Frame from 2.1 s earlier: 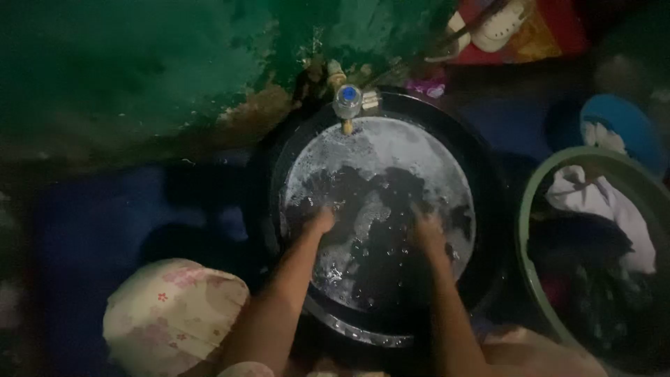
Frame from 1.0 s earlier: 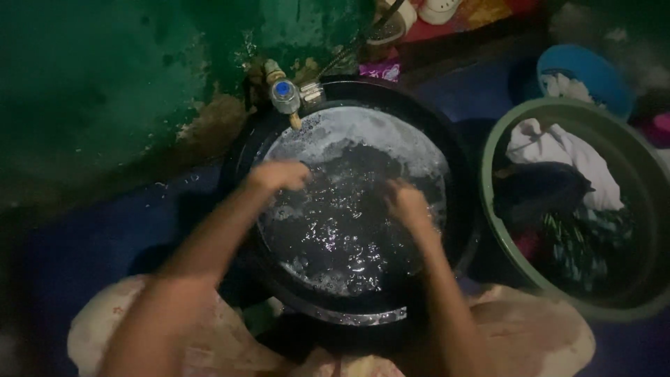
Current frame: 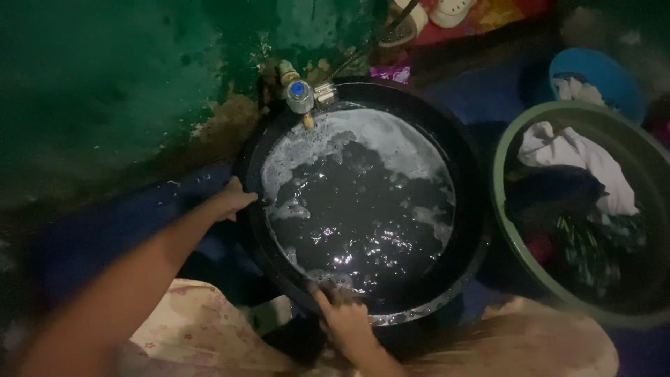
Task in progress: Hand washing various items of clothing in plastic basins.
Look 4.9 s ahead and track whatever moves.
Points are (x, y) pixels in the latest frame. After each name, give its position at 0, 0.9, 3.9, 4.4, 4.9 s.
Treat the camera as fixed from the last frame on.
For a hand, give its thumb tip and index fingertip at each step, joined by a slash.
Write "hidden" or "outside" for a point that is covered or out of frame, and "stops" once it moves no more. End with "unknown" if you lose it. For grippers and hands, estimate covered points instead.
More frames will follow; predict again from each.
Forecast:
black plastic basin: (361, 201) (363, 217) (386, 154) (361, 208) (362, 198)
left hand: (260, 196)/(237, 179) (265, 207)/(248, 200) (240, 192)/(238, 202) (238, 191)/(239, 201) (241, 189)/(243, 196)
right hand: (317, 329)/(312, 288) (338, 324)/(331, 304) unknown

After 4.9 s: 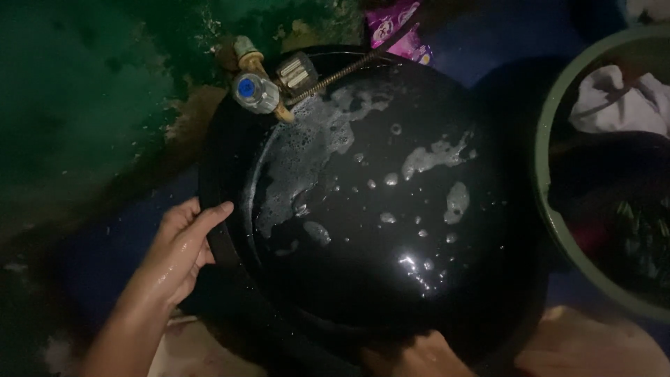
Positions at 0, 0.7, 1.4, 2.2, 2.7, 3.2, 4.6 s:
black plastic basin: (372, 207) (351, 180) (365, 197) (340, 198) (337, 198) (347, 224) (346, 224)
green plastic basin of clothes: (651, 173) (651, 173) (651, 173) (651, 173) outside outside outside
left hand: (224, 206)/(229, 213) (211, 186)/(207, 194) (226, 215)/(213, 214) (217, 205)/(185, 202) (210, 201)/(200, 216) (213, 190)/(189, 179) (217, 181)/(212, 182)
right hand: (396, 371)/(404, 370) (328, 374)/(314, 330) (494, 269)/(532, 251) (634, 253)/(652, 260) (611, 165)/(651, 190) (490, 232)/(512, 214) (481, 255)/(510, 260)

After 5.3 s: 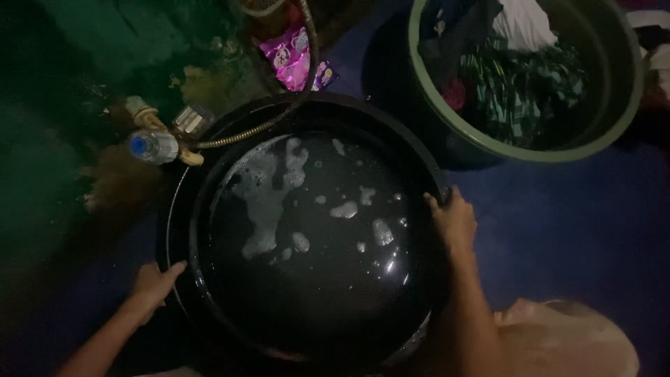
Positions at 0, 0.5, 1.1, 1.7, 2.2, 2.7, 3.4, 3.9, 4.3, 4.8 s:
black plastic basin: (309, 232) (311, 232) (327, 248) (326, 254) (314, 254) (311, 262) (336, 253) (367, 250) (373, 252) (372, 252)
left hand: (183, 265)/(171, 279) (188, 276)/(181, 287) (187, 260)/(179, 262) (199, 219)/(182, 217) (187, 213)/(163, 206) (186, 251)/(179, 259) (202, 258)/(192, 278) (234, 257)/(221, 279) (259, 268)/(266, 270) (255, 279)/(258, 272)
right hand: (427, 196)/(447, 191) (428, 189)/(446, 184) (455, 241)/(466, 238) (444, 273)/(451, 267) (435, 274)/(447, 268) (437, 276)/(451, 262) (468, 262)/(467, 252) (493, 264)/(494, 255) (494, 249)/(491, 242) (497, 247)/(497, 242)

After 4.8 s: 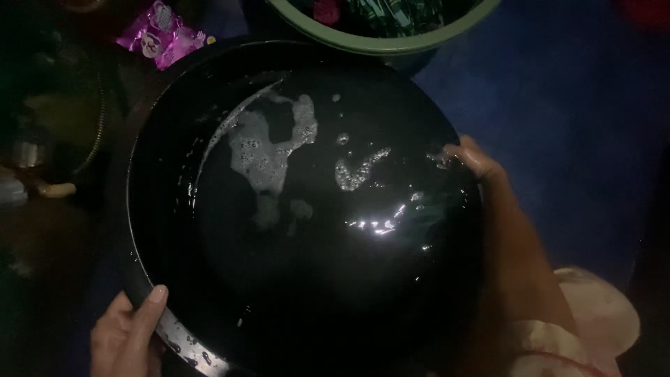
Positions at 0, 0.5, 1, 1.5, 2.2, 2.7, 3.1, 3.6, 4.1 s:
black plastic basin: (301, 212) (309, 205) (317, 205) (319, 204) (326, 207) (330, 213) (327, 220) (334, 213) (344, 208)
left hand: (158, 292)/(168, 282) (174, 309)/(175, 295) (187, 305)/(185, 279) (201, 303)/(194, 276) (213, 299)/(199, 266) (209, 292)/(200, 258) (220, 287)/(214, 257) (232, 290)/(221, 264) (248, 275)/(235, 266)
right hand: (440, 153)/(444, 147) (444, 151)/(464, 132) (451, 144)/(456, 140) (450, 137)/(450, 137) (438, 140)/(456, 128) (436, 141)/(432, 106) (402, 185)/(394, 161) (362, 241)/(355, 234) (448, 166)/(457, 127)

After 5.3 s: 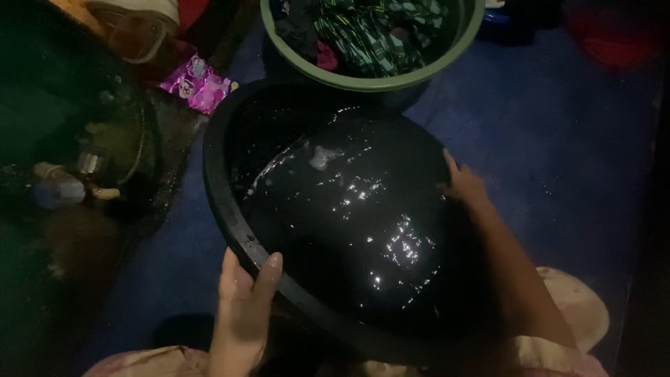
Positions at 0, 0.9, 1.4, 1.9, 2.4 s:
black plastic basin: (351, 218) (358, 219) (353, 222) (364, 236) (372, 248)
left hand: (279, 257)/(274, 235) (285, 254)/(282, 248) (298, 244)/(293, 234) (316, 248)/(303, 221) (326, 246)/(325, 220)
right hand: (437, 187)/(447, 147) (439, 185)/(446, 151) (375, 211)/(359, 182) (355, 334)/(326, 273) (369, 290)/(357, 251)

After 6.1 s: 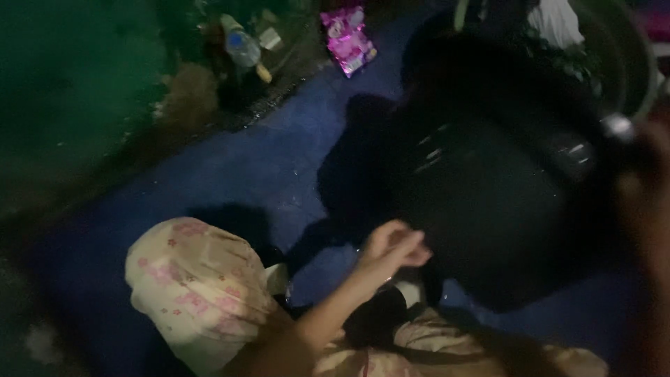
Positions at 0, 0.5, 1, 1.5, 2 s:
black plastic basin: hidden (408, 181) (390, 168) (384, 175) (372, 175)
tap knob with blue cap: (241, 46) (241, 46) (241, 46) (260, 51) (258, 50)
left hand: (415, 233)/(412, 233) (286, 256)/(273, 225) (281, 53)/(283, 22) (281, 57)/(273, 41) (278, 55)/(269, 39)

